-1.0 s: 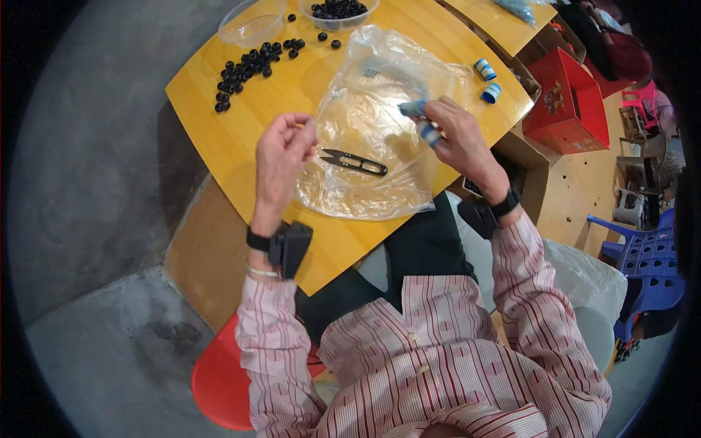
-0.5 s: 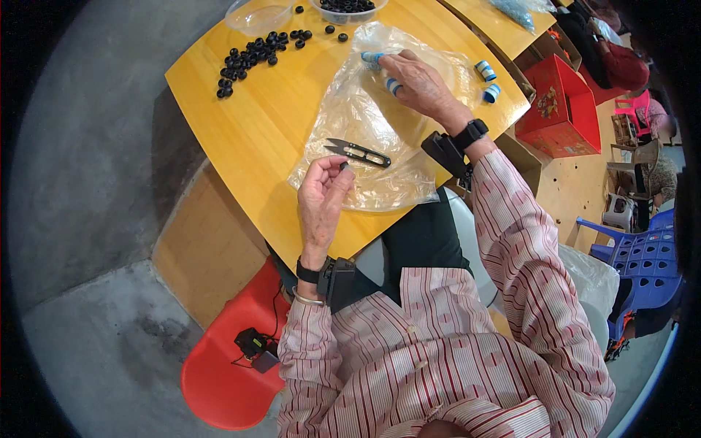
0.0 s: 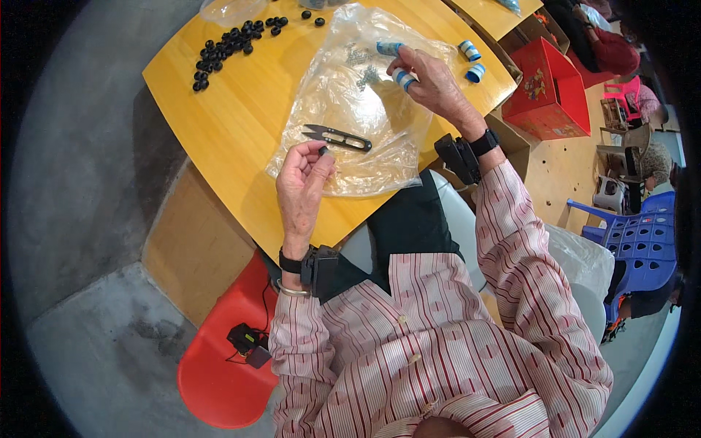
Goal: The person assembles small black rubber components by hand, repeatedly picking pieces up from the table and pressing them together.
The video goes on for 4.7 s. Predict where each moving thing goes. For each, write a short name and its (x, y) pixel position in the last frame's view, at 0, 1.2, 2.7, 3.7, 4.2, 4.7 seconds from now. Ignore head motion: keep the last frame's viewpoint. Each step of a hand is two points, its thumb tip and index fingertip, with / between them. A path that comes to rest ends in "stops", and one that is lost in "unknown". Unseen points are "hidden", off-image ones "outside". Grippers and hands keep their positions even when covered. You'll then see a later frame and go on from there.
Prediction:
left hand: (328, 158)/(324, 146) (329, 158)/(324, 145) (329, 157)/(324, 146) (314, 159)/(315, 144) (313, 162)/(314, 144) (322, 165)/(322, 147)
right hand: (401, 76)/(394, 62) (408, 83)/(397, 70) (391, 83)/(381, 70) (387, 111)/(367, 98) (375, 123)/(362, 109) (337, 138)/(325, 119)

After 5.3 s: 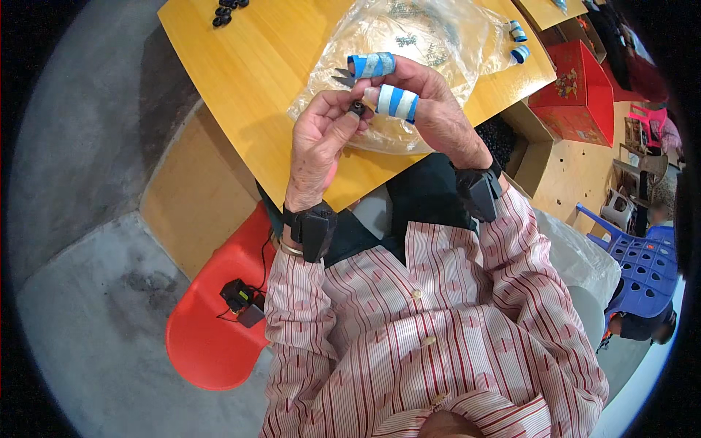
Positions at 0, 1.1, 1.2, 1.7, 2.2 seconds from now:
black rubber ring: (357, 107) (365, 109) (373, 109) (378, 115) (364, 110)
left hand: (354, 113)/(355, 95) (368, 117)/(366, 102) (376, 119)/(374, 103) (380, 124)/(379, 110) (367, 119)/(365, 104)
right hand: (373, 96)/(356, 72) outside outside outside outside

